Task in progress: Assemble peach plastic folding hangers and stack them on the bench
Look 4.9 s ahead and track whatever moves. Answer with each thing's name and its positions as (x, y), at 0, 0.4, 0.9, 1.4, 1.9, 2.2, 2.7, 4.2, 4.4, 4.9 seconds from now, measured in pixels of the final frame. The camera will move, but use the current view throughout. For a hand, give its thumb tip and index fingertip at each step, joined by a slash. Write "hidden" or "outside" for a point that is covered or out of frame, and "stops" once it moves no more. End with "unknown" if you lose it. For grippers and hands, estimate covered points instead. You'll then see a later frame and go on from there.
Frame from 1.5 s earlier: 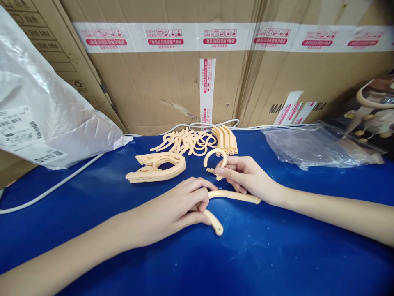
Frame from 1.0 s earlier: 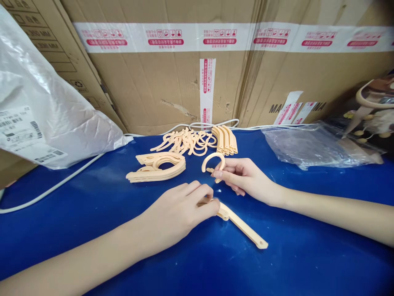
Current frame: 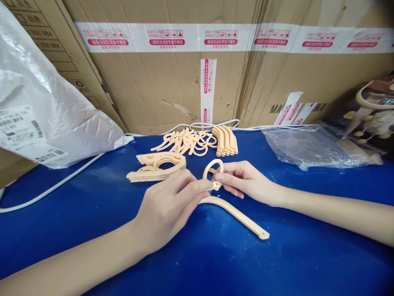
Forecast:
curved peach plastic hanger arm: (186, 189) (183, 190) (182, 196) (186, 191) (189, 191) (188, 189) (186, 194) (189, 193) stops
left hand: (202, 192)/(212, 187) (201, 194)/(206, 195) (215, 205)/(210, 198) (205, 200)/(222, 193) (206, 199)/(219, 192) (210, 204)/(218, 195) (211, 198)/(213, 187) (211, 203)/(221, 190) (210, 202)/(221, 187) (212, 201)/(222, 186)
right hand: (217, 176)/(217, 186) (218, 169)/(215, 180) (217, 173)/(218, 185) (217, 180)/(216, 188) (217, 176)/(214, 187) (220, 170)/(217, 183) (219, 169)/(216, 180) (219, 175)/(217, 172) (217, 173)/(219, 173) (218, 171)/(215, 167)

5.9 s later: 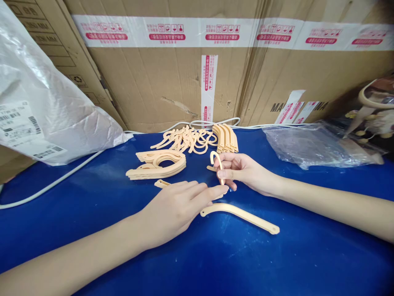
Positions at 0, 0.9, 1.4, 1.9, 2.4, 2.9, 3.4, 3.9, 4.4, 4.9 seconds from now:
left hand: (201, 201)/(225, 191) (203, 199)/(223, 190) (203, 200)/(223, 190) (204, 199)/(223, 188) (203, 199)/(225, 190) (204, 198)/(222, 190) (203, 199)/(220, 192) (200, 199)/(221, 186) (200, 199)/(220, 187) (202, 198)/(221, 183)

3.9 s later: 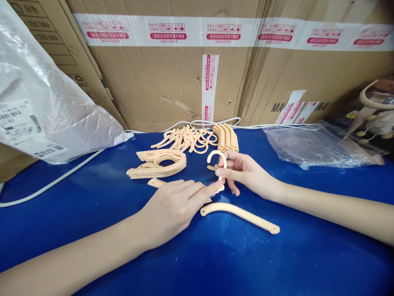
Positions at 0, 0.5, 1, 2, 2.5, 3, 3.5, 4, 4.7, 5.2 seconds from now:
peach plastic hanger hook: (225, 164) (224, 163) (227, 161) (227, 164) (227, 166) (229, 176) (226, 168) (223, 174) (224, 168) (225, 164)
curved peach plastic hanger arm: (184, 192) (183, 193) (184, 192) (185, 187) (185, 183) (181, 181) (182, 183) (186, 188) (181, 198) (185, 194)
left hand: (201, 198)/(222, 185) (200, 198)/(221, 186) (202, 197)/(222, 182) (205, 196)/(214, 193) (197, 194)/(211, 195) (210, 193)/(208, 196) (209, 192)/(207, 198) (213, 207)/(210, 209) (202, 204)/(203, 204) (210, 201)/(209, 197)
right hand: (216, 173)/(222, 170) (214, 173)/(222, 169) (216, 174)/(226, 169) (218, 177)/(224, 173) (217, 179)/(226, 176) (219, 196)/(230, 192) (217, 183)/(225, 177) (218, 186)/(222, 179) (217, 177)/(224, 173) (219, 172)/(225, 170)

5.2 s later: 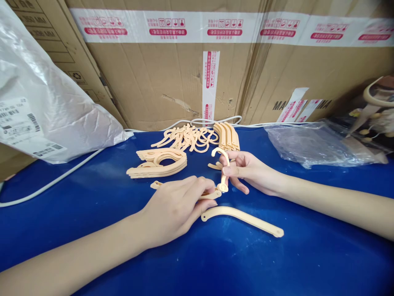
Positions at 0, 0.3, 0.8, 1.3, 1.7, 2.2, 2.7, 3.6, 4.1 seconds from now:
left hand: (212, 201)/(210, 197) (212, 202)/(209, 200) (210, 201)/(209, 201) (210, 199)/(212, 196) (209, 199)/(206, 198) (214, 206)/(212, 211) (210, 201)/(210, 202) stops
right hand: (221, 171)/(226, 169) (221, 173)/(226, 170) (218, 177)/(225, 172) (218, 177)/(226, 172) (218, 177)/(229, 173) (222, 180)/(224, 175) (218, 177)/(223, 172) stops

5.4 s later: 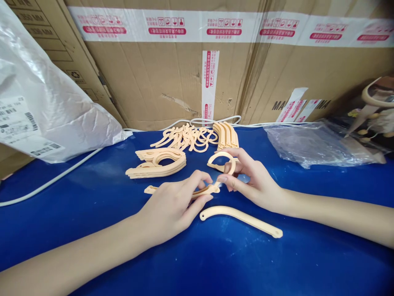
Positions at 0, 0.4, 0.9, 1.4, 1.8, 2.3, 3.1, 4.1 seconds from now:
peach plastic hanger hook: (233, 164) (228, 168) (210, 169) (210, 166) (210, 165) (208, 162) (209, 154) (203, 155)
curved peach plastic hanger arm: (183, 194) (179, 200) (176, 206) (175, 212) (177, 212) (180, 212) (180, 203) (179, 205)
curved peach plastic hanger arm: (243, 217) (243, 217) (245, 219) (242, 216) (239, 200) (231, 186) (229, 189) (228, 182)
left hand: (209, 196)/(211, 188) (214, 191)/(210, 201) (205, 186)/(205, 190) (208, 184)/(208, 191) (215, 189)/(207, 191) (220, 195)/(207, 187) (218, 190)/(205, 183) (206, 170)/(202, 182)
right hand: (220, 178)/(217, 155) (216, 188)/(212, 154) (234, 277)/(207, 217) (217, 216)/(214, 216) (215, 198)/(211, 197) (220, 189)/(228, 191) (217, 191)/(226, 192) (217, 190)/(214, 186)

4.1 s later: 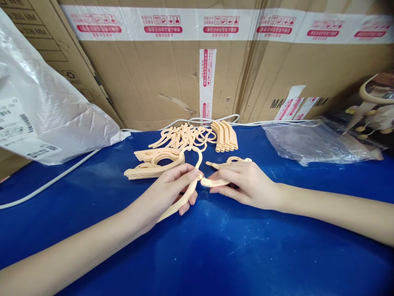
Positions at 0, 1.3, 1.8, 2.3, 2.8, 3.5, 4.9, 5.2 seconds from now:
peach plastic hanger hook: (200, 155) (207, 166) (207, 163) (209, 164) (210, 166) (210, 165) (214, 168) (214, 168)
curved peach plastic hanger arm: (177, 206) (176, 214) stops
curved peach plastic hanger arm: (227, 182) (234, 181) (234, 182) (237, 174) (236, 176) stops
left hand: (203, 170)/(200, 182) (209, 183)/(206, 190) (209, 182)/(207, 189) (209, 181)/(215, 181) (210, 185)/(214, 190) (209, 186)/(212, 190) (211, 189)/(212, 198) (211, 189)/(213, 197)
right hand: (215, 189)/(212, 185) (216, 193)/(216, 188) (214, 196)/(219, 190) (218, 183)/(221, 185) (215, 187)/(221, 189) (214, 191)/(217, 189) (217, 192)/(223, 195) (218, 192)/(221, 195)

